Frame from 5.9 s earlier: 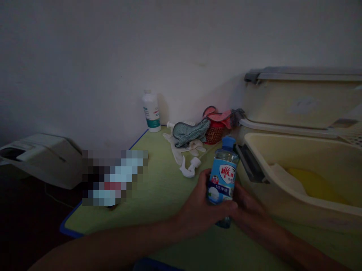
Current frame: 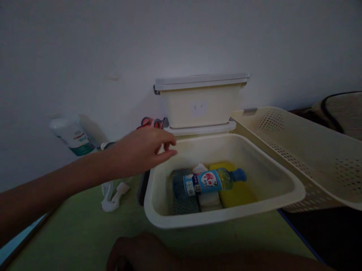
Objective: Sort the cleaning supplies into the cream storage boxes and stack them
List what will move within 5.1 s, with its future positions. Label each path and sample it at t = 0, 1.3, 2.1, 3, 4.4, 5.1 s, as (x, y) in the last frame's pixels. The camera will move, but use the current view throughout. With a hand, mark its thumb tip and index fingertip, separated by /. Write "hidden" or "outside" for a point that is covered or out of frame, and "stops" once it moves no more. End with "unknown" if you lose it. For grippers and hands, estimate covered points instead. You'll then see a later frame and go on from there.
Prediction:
white box lid with grey handle: (201, 78) (201, 78) (201, 78) (201, 78) (196, 75) (207, 32)
left hand: (173, 154)/(171, 152) (110, 174)/(120, 176) (104, 176)/(110, 167) (117, 194)/(126, 187) (145, 54)/(163, 72) (100, 19)/(138, 31)

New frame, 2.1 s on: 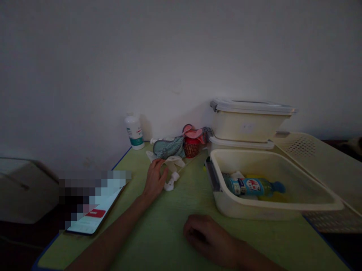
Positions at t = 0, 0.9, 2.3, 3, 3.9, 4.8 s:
white box lid with grey handle: (253, 104) (253, 104) (250, 103) (281, 87) (282, 160) (265, 174)
left hand: (166, 167)/(167, 160) (180, 182)/(187, 178) (222, 88)/(227, 99) (224, 79)/(235, 81) (223, 166)/(223, 153) (220, 190)/(217, 167)
right hand: (191, 235)/(188, 243) (258, 257)/(247, 250) (290, 99)/(286, 100) (357, 96)/(352, 84) outside (340, 206)/(331, 185)

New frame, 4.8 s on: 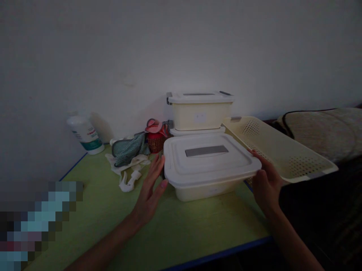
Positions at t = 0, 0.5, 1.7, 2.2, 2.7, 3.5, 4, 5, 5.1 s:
left hand: (166, 178)/(163, 157) (167, 182)/(168, 159) (165, 187)/(152, 161) (166, 188)/(159, 163) (167, 189)/(160, 160) (167, 185)/(163, 159) (170, 184)/(165, 158) (173, 183)/(167, 155) (170, 183)/(166, 155)

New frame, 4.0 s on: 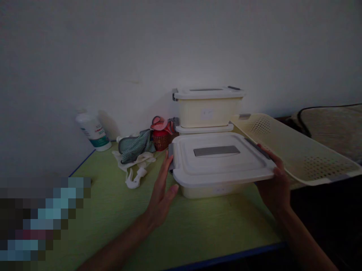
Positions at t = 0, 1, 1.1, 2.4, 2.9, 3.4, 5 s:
cream lidded storage box: (204, 129) (204, 129) (204, 129) (207, 130) (207, 127) (207, 124) (237, 146)
cream lidded storage box: (208, 107) (208, 107) (208, 107) (209, 108) (209, 100) (210, 92) (274, 26)
right hand: (273, 163)/(262, 150) (271, 163)/(260, 152) (272, 164)/(260, 152) (225, 115)/(225, 116) unknown

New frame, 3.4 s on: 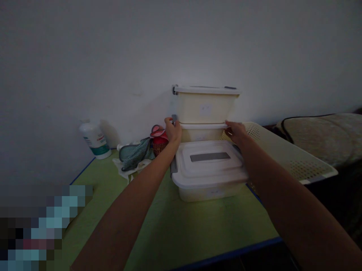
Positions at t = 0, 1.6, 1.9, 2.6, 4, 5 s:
white box lid with grey handle: (210, 161) (210, 161) (210, 161) (213, 167) (207, 139) (205, 136)
cream storage box: (210, 187) (210, 187) (210, 187) (212, 182) (205, 148) (204, 143)
cream lidded storage box: (203, 132) (228, 156) (226, 154) (223, 149) (210, 122) (208, 119)
cream lidded storage box: (205, 105) (245, 74) (245, 81) (239, 82) (215, 83) (213, 84)
left hand: (176, 122)/(173, 118) (179, 129)/(176, 118) (181, 130)/(180, 119) (184, 127)/(185, 115) (188, 109)/(186, 105) (184, 102)/(181, 97)

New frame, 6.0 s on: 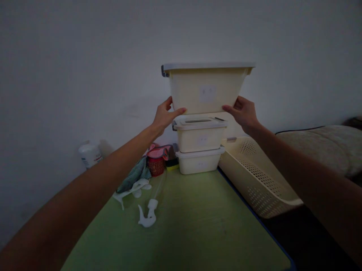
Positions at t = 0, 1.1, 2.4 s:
cream lidded storage box: (207, 88) (214, 186) (202, 197)
left hand: (185, 109)/(181, 97) (184, 220)/(177, 193) (175, 231)/(163, 197)
right hand: (222, 106)/(225, 101) (234, 218)/(243, 200) (221, 222)/(228, 206)

